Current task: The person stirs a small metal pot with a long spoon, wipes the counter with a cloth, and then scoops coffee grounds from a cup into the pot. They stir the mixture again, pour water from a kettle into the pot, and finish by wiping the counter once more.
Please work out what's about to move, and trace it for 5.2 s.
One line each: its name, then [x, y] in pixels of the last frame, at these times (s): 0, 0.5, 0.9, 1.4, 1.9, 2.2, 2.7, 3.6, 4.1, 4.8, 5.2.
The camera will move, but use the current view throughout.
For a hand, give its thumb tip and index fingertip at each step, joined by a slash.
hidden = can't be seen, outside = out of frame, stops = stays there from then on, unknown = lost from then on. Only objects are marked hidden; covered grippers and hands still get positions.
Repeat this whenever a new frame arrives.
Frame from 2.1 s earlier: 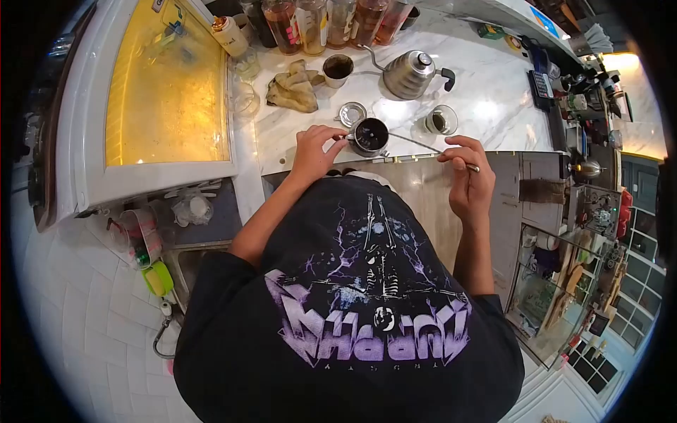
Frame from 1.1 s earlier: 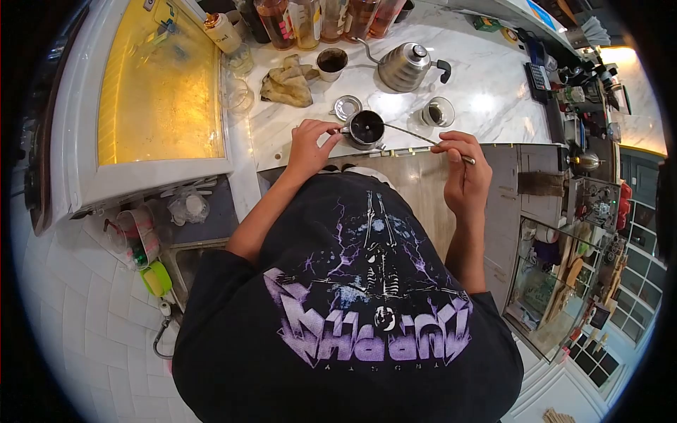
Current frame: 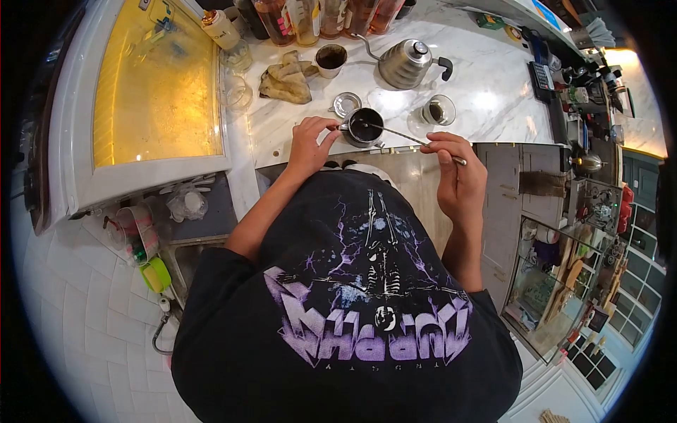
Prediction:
long metal bar spoon: [414, 140] [415, 140] [414, 139] [408, 140] [408, 139] [416, 144] [418, 139] [417, 139] [419, 142] [426, 152] [433, 146]
right hand: [437, 148]/[432, 148] [440, 149]/[434, 148] [439, 147]/[432, 147] [431, 150]/[425, 149] [431, 151]/[424, 149] [441, 153]/[435, 151] [443, 151]/[437, 149] [443, 150]/[438, 149] [444, 151]/[438, 150] [448, 157]/[447, 159] [449, 155]/[449, 156]

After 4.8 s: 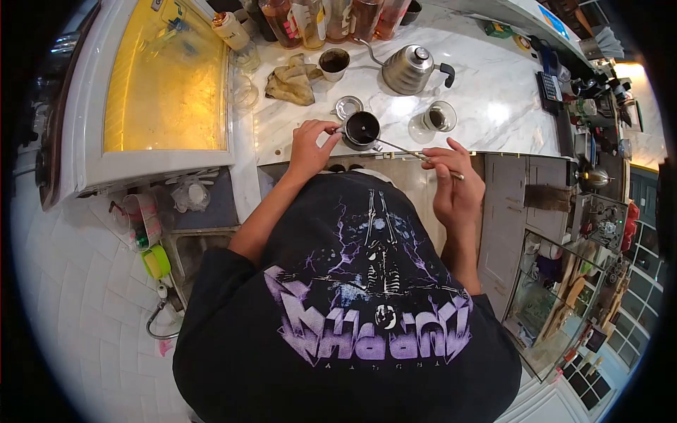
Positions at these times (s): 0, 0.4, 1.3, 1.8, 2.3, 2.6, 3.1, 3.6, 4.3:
long metal bar spoon: [414, 154] [421, 148] [433, 149] [433, 150] [432, 146] [429, 145] [430, 141] [420, 140] [436, 138]
right hand: [436, 160]/[434, 162] [437, 158]/[437, 159] [458, 158]/[453, 157] [452, 157]/[450, 156] [450, 156]/[451, 153] [446, 157]/[445, 154] [447, 151]/[446, 149] [432, 147]/[434, 144] [455, 141]/[454, 141]

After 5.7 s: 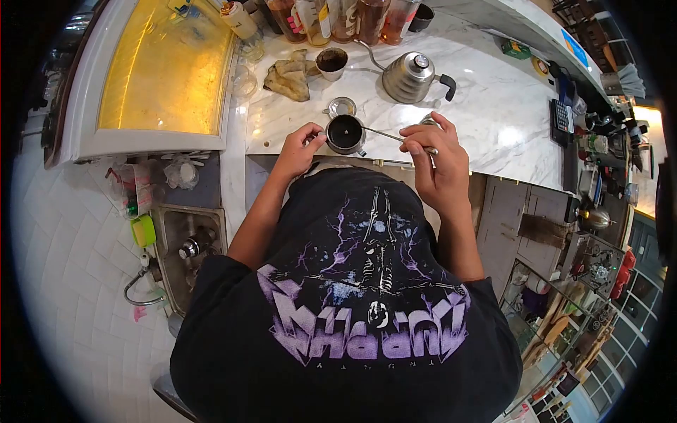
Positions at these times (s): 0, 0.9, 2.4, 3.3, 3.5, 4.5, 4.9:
long metal bar spoon: [394, 136] [401, 131] [405, 123] [408, 127] [410, 129] [412, 141] [419, 148]
round metal filter press disc: hidden hidden [344, 134] [347, 132] [347, 130] [347, 128] [357, 126]
left hand: [323, 138]/[322, 135] [325, 137]/[324, 138] [325, 137]/[323, 138] [325, 139]/[323, 138] [324, 140]/[323, 139] [312, 140]/[312, 130] [306, 146]/[305, 134]
right hand: [407, 144]/[408, 143] [432, 125]/[421, 129] [449, 111]/[433, 119] [456, 113]/[440, 120] [467, 118]/[451, 123] [478, 148]/[461, 149] [485, 170]/[471, 167]

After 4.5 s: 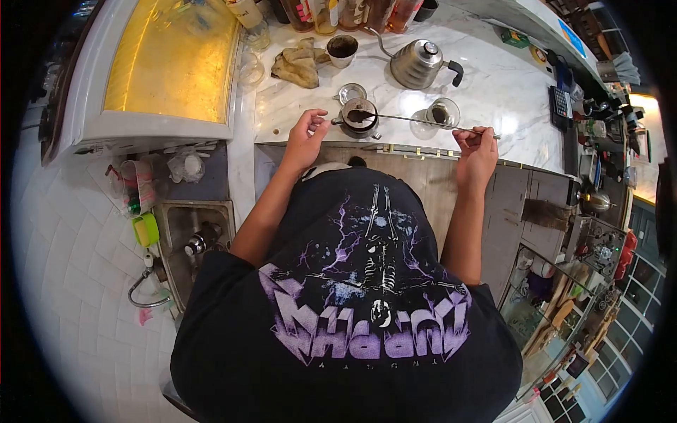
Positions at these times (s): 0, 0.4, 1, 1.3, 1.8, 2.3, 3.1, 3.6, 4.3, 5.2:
long metal bar spoon: [427, 123] [433, 130] [420, 137] [419, 136] [416, 137] [418, 137] [421, 139] [425, 138] [419, 138] [399, 123]
right hand: [490, 128]/[475, 130] [498, 150]/[484, 147] [480, 159]/[465, 156] [479, 153]/[464, 150] [476, 152]/[461, 148] [479, 154]/[466, 147] [486, 158]/[470, 156] [487, 161]/[473, 157] [480, 159]/[466, 155] [434, 117]/[428, 121]

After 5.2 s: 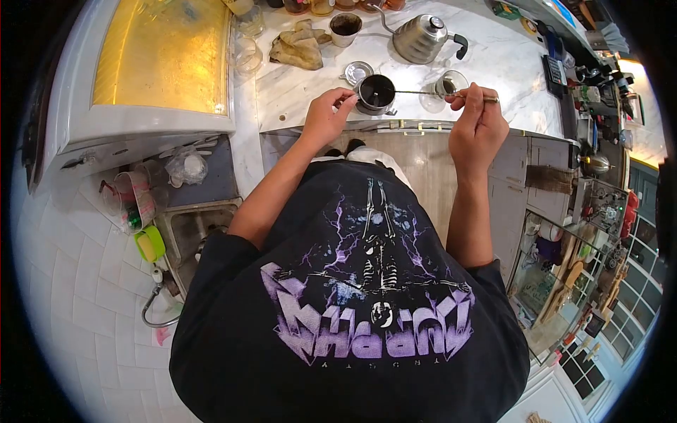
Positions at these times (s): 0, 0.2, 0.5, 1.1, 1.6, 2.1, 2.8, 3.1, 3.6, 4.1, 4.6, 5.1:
long metal bar spoon: [435, 93] [432, 89] [431, 84] [436, 94] [436, 94] [437, 96] [466, 95] [448, 98] [444, 107] [445, 104] stops
small metal filter pot: [376, 93] [376, 93] [376, 93] [376, 92] [377, 92] [379, 92] [386, 80] [382, 88] [376, 89] stops
left hand: [355, 99]/[353, 95] [354, 100]/[353, 95] [355, 100]/[352, 97] [357, 100]/[353, 96] [356, 100]/[352, 98] [357, 98]/[355, 102] [361, 87]/[359, 93] [359, 98]/[358, 101] stops
right hand: [471, 86]/[462, 91] [464, 77]/[456, 86] [457, 69]/[451, 78] [471, 82]/[459, 87] [468, 80]/[457, 86] [474, 84]/[461, 91] [519, 90]/[500, 93] [490, 92]/[476, 95] [492, 112]/[477, 110] [492, 108]/[478, 108] [491, 105]/[477, 107] [490, 102]/[475, 102]

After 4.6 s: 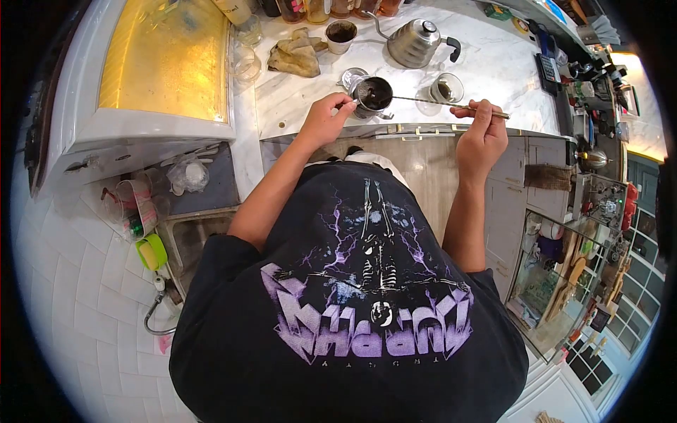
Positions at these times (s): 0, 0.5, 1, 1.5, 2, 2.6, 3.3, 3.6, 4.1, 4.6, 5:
long metal bar spoon: [440, 103] [438, 102] [439, 104] [445, 105] [450, 102] [450, 100] [436, 104] [435, 109] [435, 107] [437, 91] [442, 82]
right hand: [484, 103]/[471, 105] [482, 100]/[468, 101] [479, 103]/[465, 105] [482, 105]/[469, 105] [497, 102]/[482, 100] [501, 99]/[485, 97] [477, 102]/[464, 103] [478, 107]/[465, 109] [475, 102]/[462, 104] [460, 77]/[454, 85] [454, 67]/[451, 77]

